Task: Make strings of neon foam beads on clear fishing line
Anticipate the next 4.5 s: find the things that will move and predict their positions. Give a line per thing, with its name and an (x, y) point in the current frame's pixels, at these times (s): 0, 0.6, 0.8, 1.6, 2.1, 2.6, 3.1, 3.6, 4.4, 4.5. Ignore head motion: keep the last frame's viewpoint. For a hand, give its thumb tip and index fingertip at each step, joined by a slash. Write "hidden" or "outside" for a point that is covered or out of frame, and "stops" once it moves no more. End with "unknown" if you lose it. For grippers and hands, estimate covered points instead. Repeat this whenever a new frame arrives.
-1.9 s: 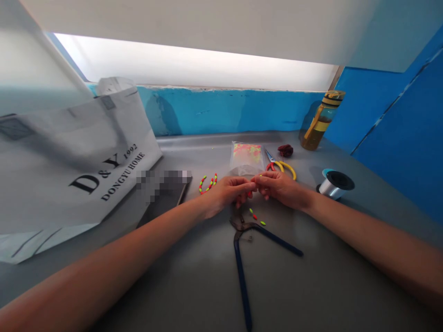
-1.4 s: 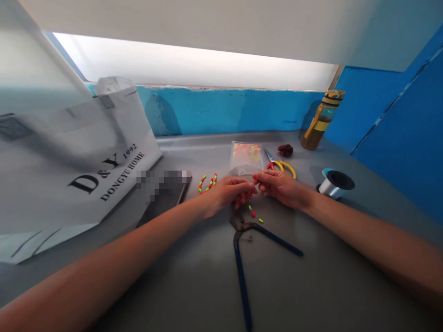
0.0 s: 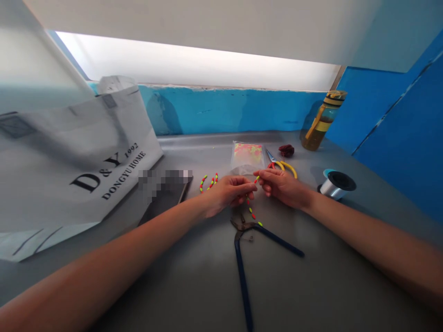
left hand: (259, 186)/(255, 193) (259, 188)/(255, 192) (259, 187)/(256, 192) (260, 190)/(259, 195) (258, 194)/(261, 192) (258, 189)/(259, 194) (259, 191)/(260, 196) (262, 202)/(262, 207) (259, 189)/(258, 197) (259, 189)/(258, 198)
right hand: (260, 175)/(254, 176) (263, 170)/(256, 171) (262, 172)/(256, 175) (262, 172)/(256, 176) (263, 171)/(257, 173) (265, 169)/(259, 171) (266, 167)/(262, 168) (267, 166)/(264, 167) (264, 171)/(259, 173) (263, 171)/(259, 174)

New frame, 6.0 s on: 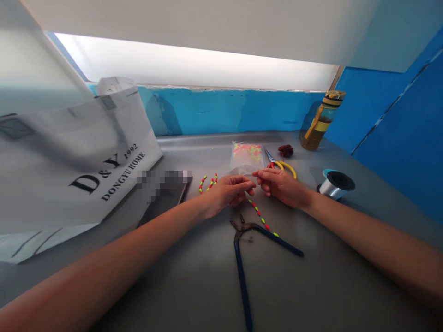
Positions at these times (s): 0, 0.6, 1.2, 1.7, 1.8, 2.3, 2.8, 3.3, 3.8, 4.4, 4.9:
neon bead string on clear fishing line: (260, 215) (260, 215) (260, 215) (258, 217) (258, 216) (257, 216) (252, 213) (251, 215) (250, 214) (250, 212) (254, 213)
right hand: (258, 175)/(253, 175) (259, 175)/(254, 176) (260, 176)/(256, 180) (258, 176)/(253, 178) (258, 177)/(253, 180) (252, 182)/(252, 194) (260, 180)/(258, 184) (261, 178)/(255, 181) (262, 177)/(260, 185) (254, 192)/(257, 196) (260, 187)/(264, 190)

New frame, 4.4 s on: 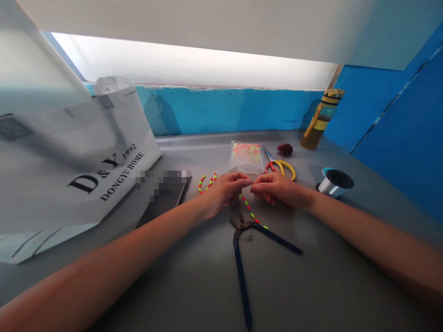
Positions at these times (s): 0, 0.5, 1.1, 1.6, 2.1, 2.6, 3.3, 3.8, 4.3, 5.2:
left hand: (255, 183)/(248, 188) (254, 187)/(250, 189) (256, 185)/(254, 188) (253, 186)/(248, 189) (251, 186)/(250, 181) (253, 182)/(248, 187) (243, 182)/(239, 186) (249, 181)/(244, 186) (252, 183)/(252, 186) (258, 190)/(258, 196)
right hand: (253, 191)/(256, 195) (259, 186)/(263, 189) (256, 188)/(261, 191) (256, 188)/(259, 192) (256, 186)/(259, 189) (256, 186)/(259, 189) (252, 180)/(259, 185) (258, 176)/(249, 178) (255, 176)/(258, 183) (258, 183)/(266, 188)

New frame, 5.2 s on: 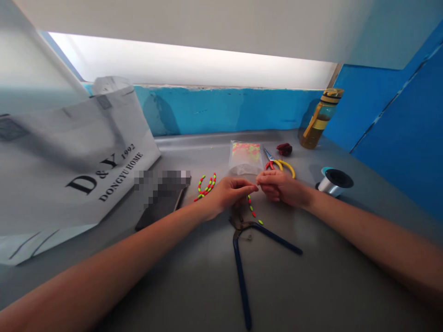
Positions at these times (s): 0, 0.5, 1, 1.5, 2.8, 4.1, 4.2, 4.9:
left hand: (258, 190)/(257, 196) (252, 183)/(252, 185) (253, 183)/(252, 186) (253, 183)/(253, 186) stops
right hand: (258, 183)/(265, 188) (261, 168)/(263, 175) (253, 184)/(255, 186) (252, 184)/(254, 184) (255, 184)/(255, 185) stops

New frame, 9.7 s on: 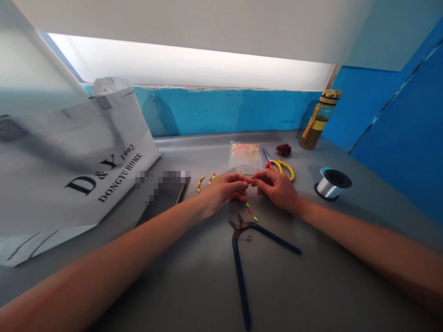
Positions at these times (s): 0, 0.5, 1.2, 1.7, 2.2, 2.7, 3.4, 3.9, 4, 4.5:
right hand: (253, 182)/(252, 183) (254, 183)/(252, 183) (252, 187)/(248, 176) (250, 190)/(249, 186) (251, 188)/(251, 187) (253, 187)/(252, 187) (257, 185)/(251, 178) (264, 182)/(256, 169) (261, 183)/(253, 172) (252, 183)/(250, 182)

